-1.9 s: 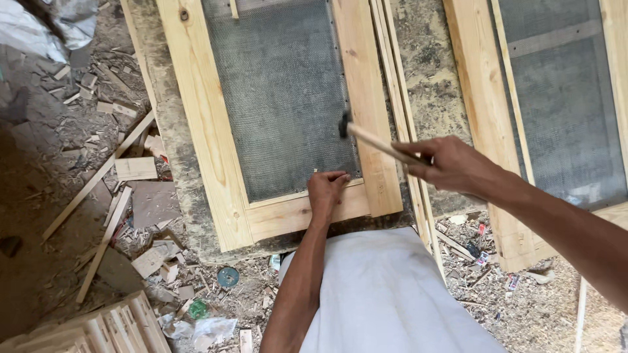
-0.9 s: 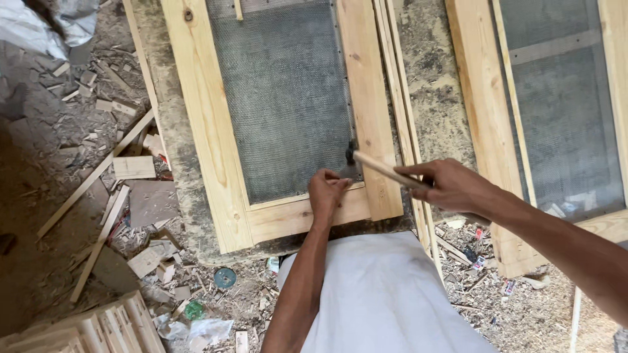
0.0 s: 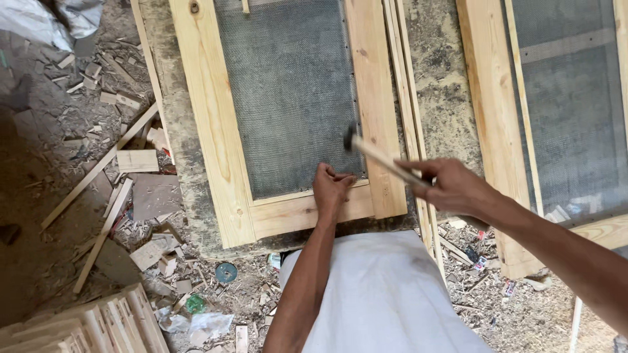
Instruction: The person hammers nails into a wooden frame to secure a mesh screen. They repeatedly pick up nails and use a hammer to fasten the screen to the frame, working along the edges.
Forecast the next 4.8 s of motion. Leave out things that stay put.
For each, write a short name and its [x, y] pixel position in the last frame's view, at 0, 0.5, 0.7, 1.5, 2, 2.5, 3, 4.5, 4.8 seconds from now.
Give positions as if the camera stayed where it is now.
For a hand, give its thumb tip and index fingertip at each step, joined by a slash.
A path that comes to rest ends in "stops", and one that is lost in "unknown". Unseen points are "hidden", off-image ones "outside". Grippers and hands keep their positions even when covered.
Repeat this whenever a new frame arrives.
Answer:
wooden-handled hammer: [402, 173] [408, 182] [406, 164] [403, 173] [410, 194] [411, 194] [408, 188] [414, 181] [407, 208]
left hand: [355, 180]/[337, 175] [354, 180]/[333, 172] [355, 181]/[333, 172] [354, 181]/[333, 173] [357, 229]/[344, 185] [344, 219]/[343, 187] [341, 212]/[343, 187] stops
right hand: [413, 188]/[402, 167] [416, 196]/[407, 173] [416, 185]/[408, 158] [413, 192]/[404, 166] [419, 208]/[407, 185] [417, 205]/[408, 184] [419, 203]/[410, 182] [423, 201]/[414, 172] [416, 223]/[403, 197]

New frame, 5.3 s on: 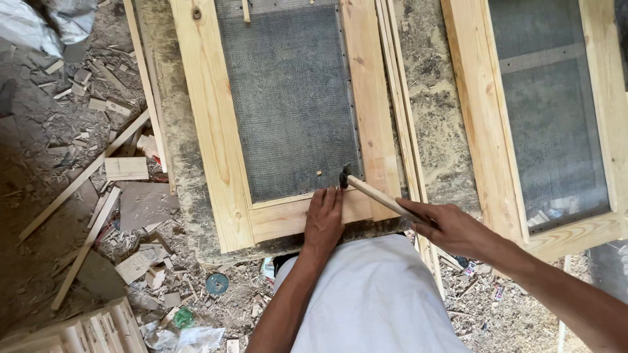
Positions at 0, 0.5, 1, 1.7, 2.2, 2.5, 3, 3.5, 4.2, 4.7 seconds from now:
wooden-handled hammer: [398, 208] [408, 204] [411, 204] [418, 156] [413, 165] [402, 207] [402, 202] [408, 196] [421, 159] [414, 144]
left hand: [336, 215]/[340, 189] [337, 220]/[334, 197] stops
right hand: [416, 228]/[404, 204] [424, 226]/[412, 201] [424, 225]/[413, 202] [441, 191]/[428, 159] [434, 197]/[421, 165] [417, 223]/[405, 204] [418, 223]/[404, 200] [430, 213]/[410, 195] [446, 176]/[425, 155] [440, 161]/[424, 142]

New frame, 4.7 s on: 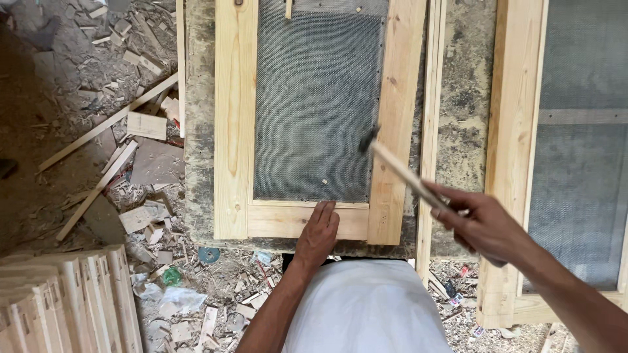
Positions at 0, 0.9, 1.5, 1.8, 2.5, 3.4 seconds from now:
wooden-handled hammer: [420, 188] [412, 207] [418, 190] [405, 223] [359, 234] [327, 237]
left hand: [333, 233]/[333, 216] [328, 224]/[336, 215] [325, 226]/[335, 218] [325, 226]/[334, 217] [256, 227]/[270, 200] [252, 229]/[260, 204]
right hand: [441, 214]/[431, 188] [424, 221]/[409, 203] [436, 209]/[420, 185] [421, 244]/[405, 218] [349, 258]/[352, 253] [310, 252]/[320, 248]

